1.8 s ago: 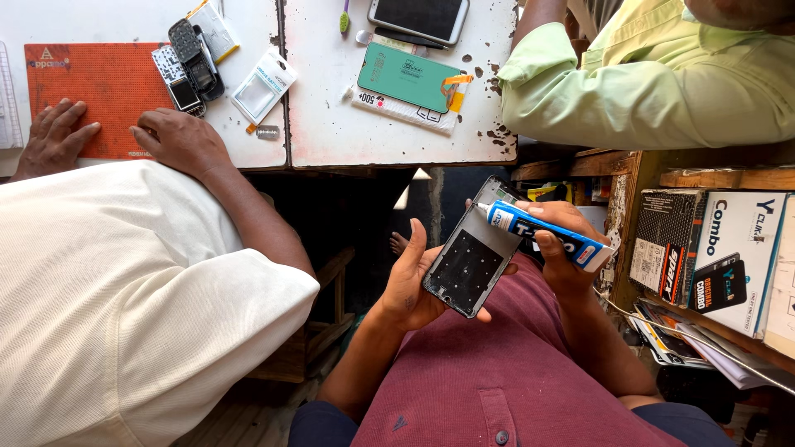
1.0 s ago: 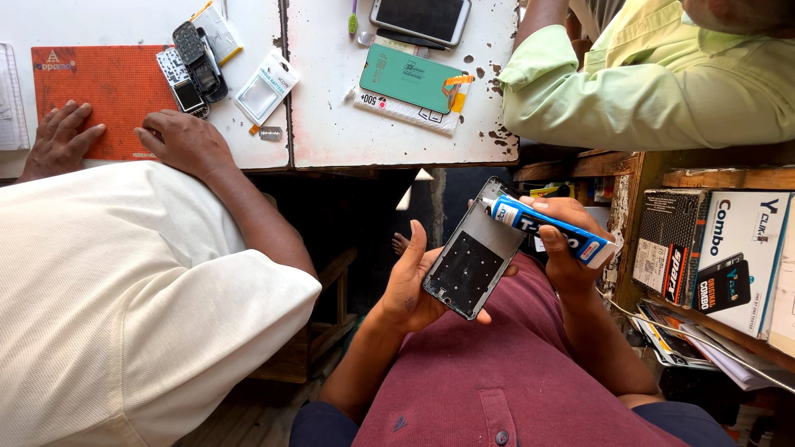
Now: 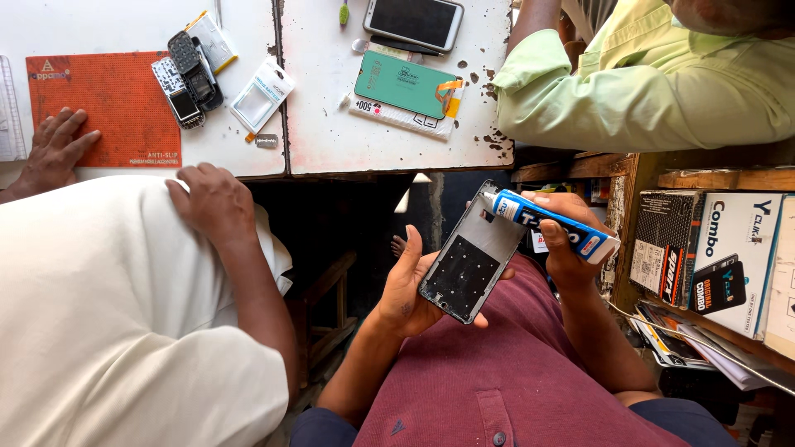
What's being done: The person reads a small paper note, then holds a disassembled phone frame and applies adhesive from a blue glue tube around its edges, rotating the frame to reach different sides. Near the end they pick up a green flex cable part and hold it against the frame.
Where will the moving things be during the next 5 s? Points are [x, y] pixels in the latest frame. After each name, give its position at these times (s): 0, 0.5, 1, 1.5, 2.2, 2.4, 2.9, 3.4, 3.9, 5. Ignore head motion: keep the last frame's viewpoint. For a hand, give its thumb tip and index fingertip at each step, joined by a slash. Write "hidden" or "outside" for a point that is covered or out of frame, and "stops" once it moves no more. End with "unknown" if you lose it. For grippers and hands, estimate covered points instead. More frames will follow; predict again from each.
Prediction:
disassembled phone frame: [472, 252] [472, 252] [472, 253] [473, 262] [404, 196] [399, 198] [406, 200] stops
blue glue tube: [551, 225] [553, 222] [554, 219] [575, 190] [553, 263] [528, 287] [511, 295] [511, 294] [514, 290] [519, 288]
left hand: [405, 226]/[491, 245] [401, 225]/[489, 242] [400, 227]/[486, 243] [401, 229]/[488, 252] [362, 227]/[418, 178] [367, 246]/[414, 180] [380, 251]/[424, 205] [382, 254]/[414, 186] stops
right hand: [544, 219]/[543, 201] [545, 215]/[544, 197] [548, 212]/[547, 194] [575, 181]/[572, 170] [558, 261]/[542, 244] [528, 290]/[511, 267] [504, 301]/[491, 273] [503, 301]/[491, 274] [507, 297]/[495, 270] [511, 292]/[499, 266]

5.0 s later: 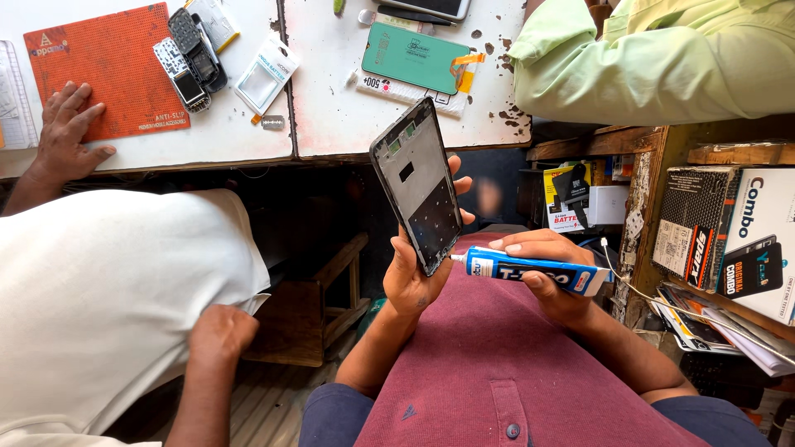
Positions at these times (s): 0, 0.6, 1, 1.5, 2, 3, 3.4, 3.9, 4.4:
blue glue tube: [535, 271] [532, 273] [537, 269] [535, 269] [537, 269] [539, 267] [540, 267] [591, 226] [581, 164]
left hand: [391, 240]/[428, 168] [391, 241]/[428, 169] [390, 243]/[427, 171] [389, 240]/[432, 189] [389, 240]/[436, 196] [392, 244]/[430, 184] [393, 241]/[440, 198] [367, 219]/[419, 163] [366, 215]/[420, 165]
right hand: [527, 276]/[514, 249] [525, 278]/[513, 251] [528, 274]/[515, 249] [527, 275]/[515, 249] [529, 274]/[517, 248] [531, 272]/[518, 245] [533, 271]/[521, 244] [604, 225]/[586, 209] [582, 178]/[581, 162]

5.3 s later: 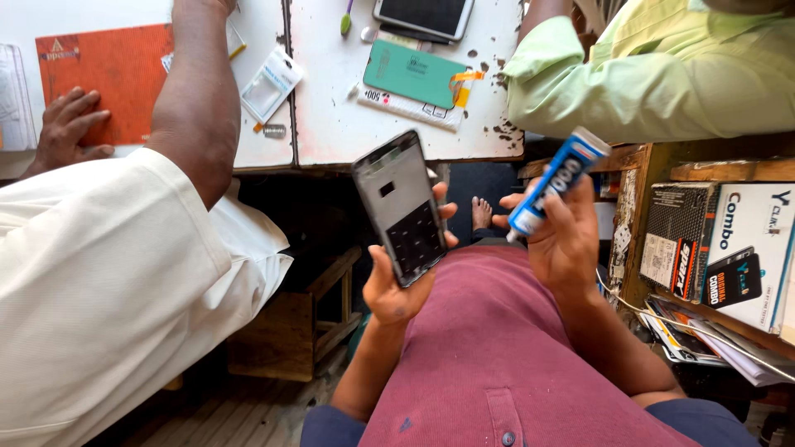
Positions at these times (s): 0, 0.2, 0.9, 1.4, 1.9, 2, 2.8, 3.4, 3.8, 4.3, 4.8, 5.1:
disassembled phone frame: [401, 207] [394, 228] [371, 247] [378, 241] [342, 229] [344, 230] [347, 233] [351, 231] stops
blue glue tube: [555, 185] [481, 191] [408, 227] [420, 213] [394, 207] [396, 209] [401, 212] [405, 210] stops
small white glue cap: [352, 92] [352, 92] hidden hidden [466, 183] [465, 187] stops
left hand: [370, 247]/[410, 189] [358, 251]/[405, 215] [340, 274]/[386, 235] [345, 271]/[394, 227] [313, 256]/[356, 204] [314, 258]/[360, 206] [316, 260]/[353, 200] [317, 259]/[355, 198] [320, 258]/[357, 199] [321, 259]/[358, 199] [320, 257]/[364, 199] unknown
right hand: [547, 204]/[553, 173] [495, 201]/[498, 183] [366, 82]/[355, 75] [408, 97]/[400, 68] [477, 179]/[478, 166] [473, 183]/[475, 169] [474, 186]/[475, 174] stops

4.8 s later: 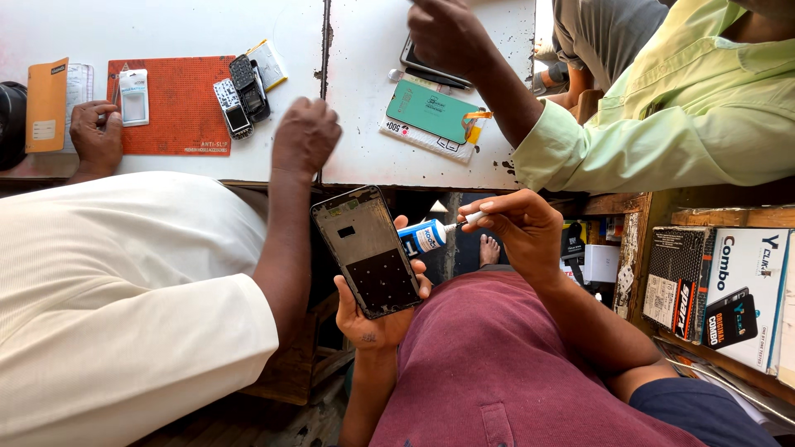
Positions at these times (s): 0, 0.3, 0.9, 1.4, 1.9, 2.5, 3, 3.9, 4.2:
disassembled phone frame: [366, 252] [367, 252] [368, 252] [374, 253] [384, 252] [408, 253] [400, 294] [411, 292] [408, 290]
blue glue tube: [419, 238] [419, 239] [420, 239] [426, 240] [432, 241] [423, 178] [307, 91] [199, 88] [199, 88]
small white glue cap: [475, 216] [474, 219] [476, 220] [464, 229] [463, 233] [463, 180] [334, 106] hidden hidden
right hand: [486, 218]/[487, 207] [487, 220]/[486, 208] [488, 220]/[489, 209] [473, 230]/[478, 221] [461, 222]/[473, 230] [460, 172]/[464, 177] [319, 92]/[334, 81] [449, 141]/[452, 68] [436, 111]/[445, 85]

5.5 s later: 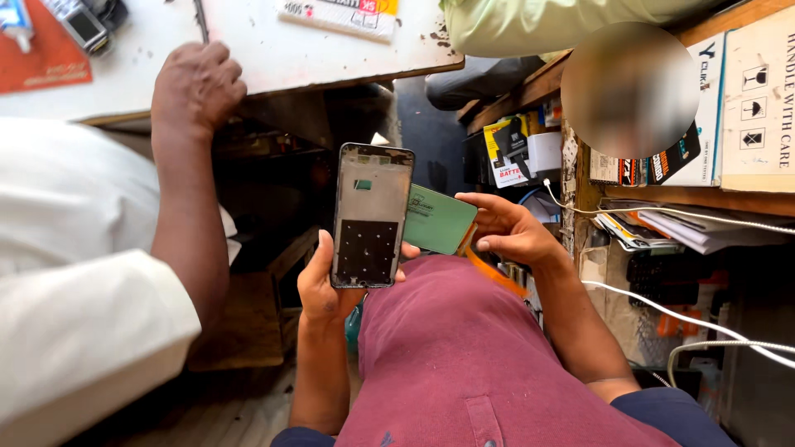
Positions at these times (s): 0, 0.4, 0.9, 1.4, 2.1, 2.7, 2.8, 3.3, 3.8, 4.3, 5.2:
disassembled phone frame: [371, 216] [440, 297] [356, 249] [333, 234] [362, 247] [356, 240] [358, 240] [358, 240] [366, 233] [373, 237] [383, 292]
green screen panel with orange flex cable: [429, 219] [473, 260] [413, 235] [394, 226] [416, 229] [416, 228] [418, 228] [420, 233] [430, 233] [435, 249] [526, 229]
left hand: [317, 225]/[391, 219] [400, 345]/[447, 290] [303, 268]/[379, 247] [285, 247]/[358, 237] [319, 263]/[383, 247] [313, 257]/[376, 242] [317, 255]/[379, 243] [319, 253]/[378, 242] [326, 242]/[377, 228] [336, 238]/[384, 231] [347, 255]/[395, 287]
right hand: [481, 248]/[459, 200] [490, 255]/[474, 224] [452, 243]/[440, 217] [429, 233]/[420, 215] [447, 230]/[442, 221] [441, 238]/[440, 215] [447, 231]/[445, 220] [462, 216]/[448, 229] [469, 246]/[453, 237] [496, 225]/[449, 240] [560, 246]/[490, 212]

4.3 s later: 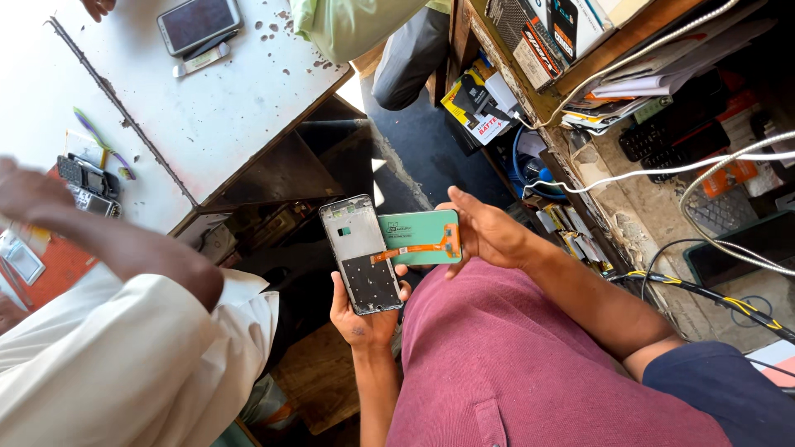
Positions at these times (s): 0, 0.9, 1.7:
disassembled phone frame: [361, 255] [397, 298] [420, 300]
green screen panel with orange flex cable: [415, 237] [487, 175] [439, 222]
left hand: [332, 271]/[366, 245] [350, 281]/[405, 288] [329, 254]/[388, 268]
right hand: [459, 186]/[427, 222] [524, 172]/[449, 178] [463, 207]/[413, 236]

